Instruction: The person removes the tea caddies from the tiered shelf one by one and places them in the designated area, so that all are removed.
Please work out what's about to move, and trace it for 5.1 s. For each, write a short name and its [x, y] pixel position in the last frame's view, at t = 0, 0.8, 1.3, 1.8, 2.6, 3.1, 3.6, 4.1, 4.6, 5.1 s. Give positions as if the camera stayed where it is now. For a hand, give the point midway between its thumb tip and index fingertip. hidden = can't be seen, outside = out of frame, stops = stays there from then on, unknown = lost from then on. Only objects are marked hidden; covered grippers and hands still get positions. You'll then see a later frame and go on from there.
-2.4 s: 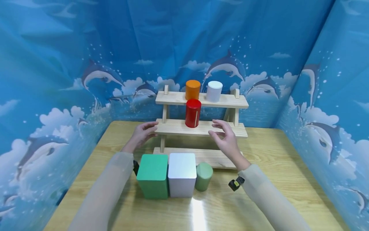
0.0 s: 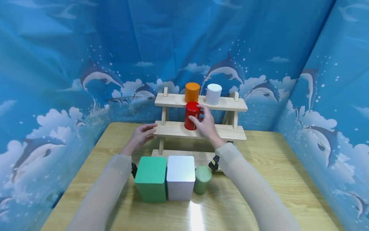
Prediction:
red cylindrical tea caddy: [192, 116] [193, 117] [192, 120] [194, 124] [203, 134] [208, 140] [215, 147] [221, 158] [222, 166] [219, 177]
right hand: [193, 111] [194, 112] [193, 116] [197, 121] [206, 132] [211, 139] [220, 147] [226, 158] [227, 166] [224, 178]

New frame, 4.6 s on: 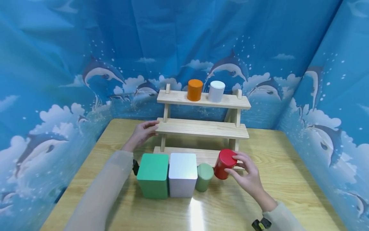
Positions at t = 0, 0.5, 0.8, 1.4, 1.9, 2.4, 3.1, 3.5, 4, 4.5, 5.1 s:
red cylindrical tea caddy: [225, 164] [222, 175] [221, 177] stops
right hand: [230, 164] [227, 176] [226, 178] [226, 179] [229, 174] [234, 165] [237, 147] [234, 137] [230, 126] [229, 117] [225, 106]

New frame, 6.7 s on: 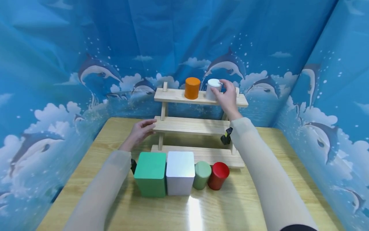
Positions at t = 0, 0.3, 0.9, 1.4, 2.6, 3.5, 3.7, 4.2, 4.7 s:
white cylindrical tea caddy: [214, 89] [214, 89] [214, 90] [218, 91] [220, 99] [224, 111] [224, 114] [226, 126] [229, 136]
right hand: [215, 83] [213, 84] [214, 86] [217, 85] [222, 93] [226, 107] [226, 111] [228, 123] [232, 134]

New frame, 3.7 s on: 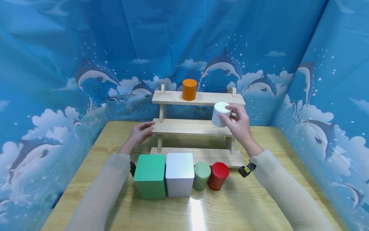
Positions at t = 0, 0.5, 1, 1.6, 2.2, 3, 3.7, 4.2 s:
white cylindrical tea caddy: [221, 114] [223, 125] [226, 135] [233, 146] [238, 155] [238, 170] [235, 177] [233, 179]
right hand: [223, 111] [225, 123] [229, 134] [237, 145] [242, 155] [241, 170] [237, 178] [236, 183]

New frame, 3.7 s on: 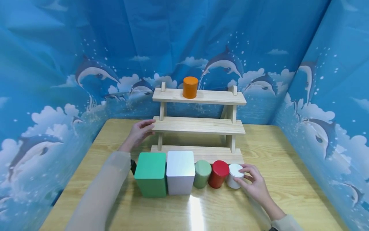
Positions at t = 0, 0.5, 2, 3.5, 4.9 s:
right hand: [237, 177] [236, 181] [240, 168] [231, 149] [228, 129]

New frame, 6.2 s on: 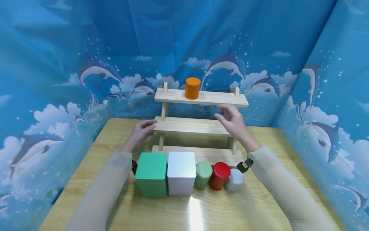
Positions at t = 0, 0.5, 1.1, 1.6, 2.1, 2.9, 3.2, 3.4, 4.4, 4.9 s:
orange cylindrical tea caddy: [193, 89] [193, 89] [193, 89] [193, 89] [193, 89] [193, 90] [195, 91] [197, 91] [194, 102] [196, 105]
right hand: [216, 111] [213, 99] [205, 89] [197, 86] [192, 83] [192, 85] [193, 85] [195, 85] [193, 97] [196, 100]

